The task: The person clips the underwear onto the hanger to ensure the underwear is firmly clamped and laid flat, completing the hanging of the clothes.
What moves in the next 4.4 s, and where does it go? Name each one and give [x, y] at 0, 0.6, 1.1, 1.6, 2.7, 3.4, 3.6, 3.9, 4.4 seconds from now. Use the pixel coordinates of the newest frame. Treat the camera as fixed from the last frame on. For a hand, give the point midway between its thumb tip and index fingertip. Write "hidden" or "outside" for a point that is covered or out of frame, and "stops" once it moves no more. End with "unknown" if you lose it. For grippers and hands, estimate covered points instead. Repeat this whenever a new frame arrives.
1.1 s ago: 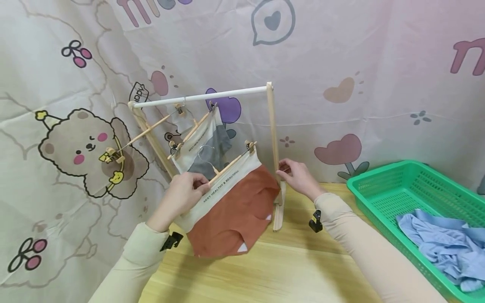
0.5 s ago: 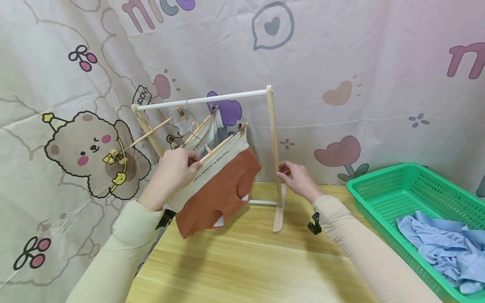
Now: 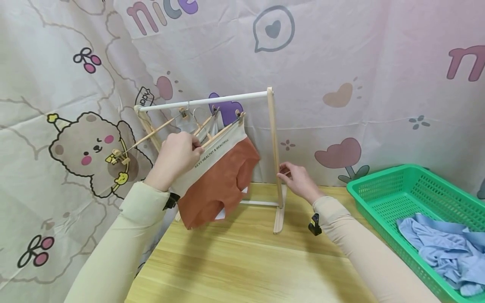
rust-orange underwear clipped to wooden hanger: [216, 175] [217, 162] [219, 165] [220, 164] [213, 164] [216, 162] [216, 162] [220, 160] [220, 160]
left hand: [194, 151] [191, 135] [197, 135] [200, 137] [201, 137] [204, 133] [204, 131] [213, 139] [248, 173]
right hand: [274, 172] [274, 173] [274, 173] [274, 173] [275, 173] [280, 176] [284, 178] [299, 181] [327, 185]

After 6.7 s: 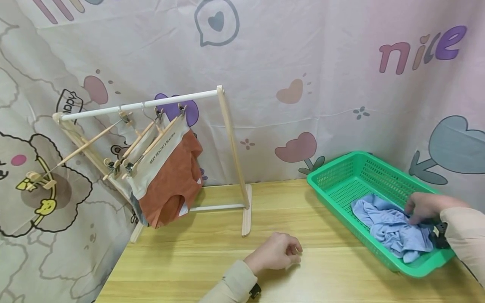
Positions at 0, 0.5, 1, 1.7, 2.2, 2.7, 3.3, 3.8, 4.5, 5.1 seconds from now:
light blue boxer briefs: hidden hidden [393, 225] [372, 195] [340, 188] [297, 232] [283, 245] [286, 239] [287, 237] [295, 244]
left hand: [297, 262] [297, 265] [296, 261] [302, 251] [299, 237] [278, 224] [254, 243] [268, 212] [270, 204] [251, 192]

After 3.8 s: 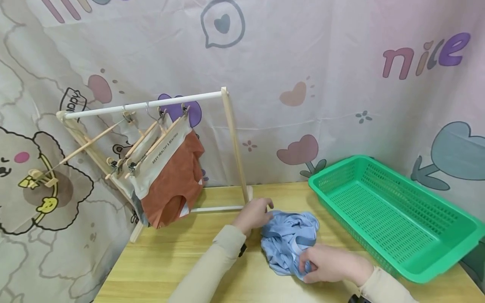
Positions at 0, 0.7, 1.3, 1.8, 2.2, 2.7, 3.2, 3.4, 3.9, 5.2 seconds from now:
light blue boxer briefs: [289, 242] [289, 241] [296, 250] [303, 246] [294, 234] [291, 224] [284, 225] [270, 237] [264, 239] [275, 228]
left hand: [269, 214] [271, 206] [252, 194] [238, 196] [214, 210] [209, 229] [216, 248] [215, 250] [226, 253] [267, 267]
right hand: [300, 284] [317, 296] [348, 298] [348, 254] [338, 214] [334, 183] [318, 153] [284, 162] [282, 216] [302, 275]

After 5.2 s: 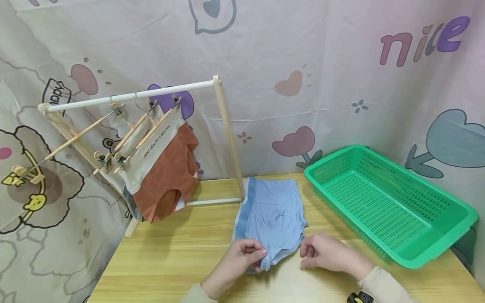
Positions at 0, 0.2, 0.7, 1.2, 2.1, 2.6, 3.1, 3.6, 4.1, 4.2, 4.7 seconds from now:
light blue boxer briefs: [271, 221] [271, 221] [268, 227] [272, 229] [285, 240] stops
left hand: [263, 259] [264, 262] [267, 280] [283, 291] outside [285, 238] [283, 240] [277, 221] [286, 212] [288, 211] [272, 213]
right hand: [298, 266] [290, 265] [290, 255] [301, 272] [322, 279] [319, 232] [323, 223] [294, 230] [296, 240] [296, 235] [290, 213]

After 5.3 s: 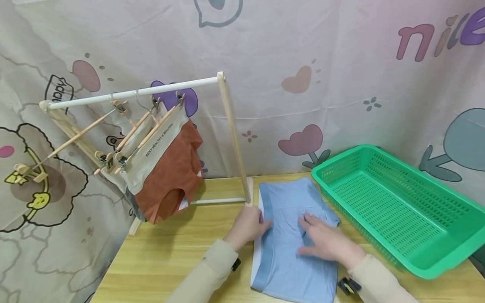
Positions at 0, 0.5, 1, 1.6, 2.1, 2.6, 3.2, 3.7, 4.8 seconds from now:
light blue boxer briefs: [294, 239] [295, 241] [295, 240] [294, 244] [287, 241] [286, 241] [284, 240] [284, 240] [295, 240]
left hand: [263, 229] [265, 245] [257, 244] [258, 266] [256, 267] [254, 269] [255, 269] [254, 266] [277, 283]
right hand: [294, 237] [303, 263] [304, 264] [276, 222] [259, 194] [260, 190] [257, 184] [255, 183] [284, 209]

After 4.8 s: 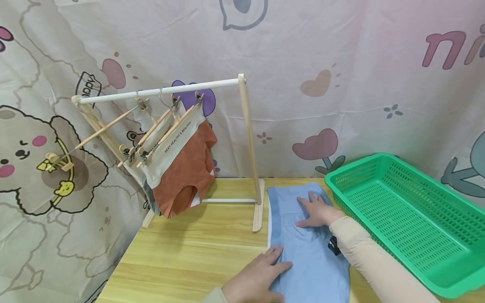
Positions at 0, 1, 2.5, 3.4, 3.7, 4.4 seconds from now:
light blue boxer briefs: [306, 244] [302, 262] stops
empty wooden clip hanger: [107, 127] [107, 127] [105, 128] [116, 127] [119, 127] [111, 123]
left hand: [286, 286] [228, 214] [53, 147] [87, 148] [90, 147] [78, 148]
right hand: [295, 213] [274, 197] [244, 195] stops

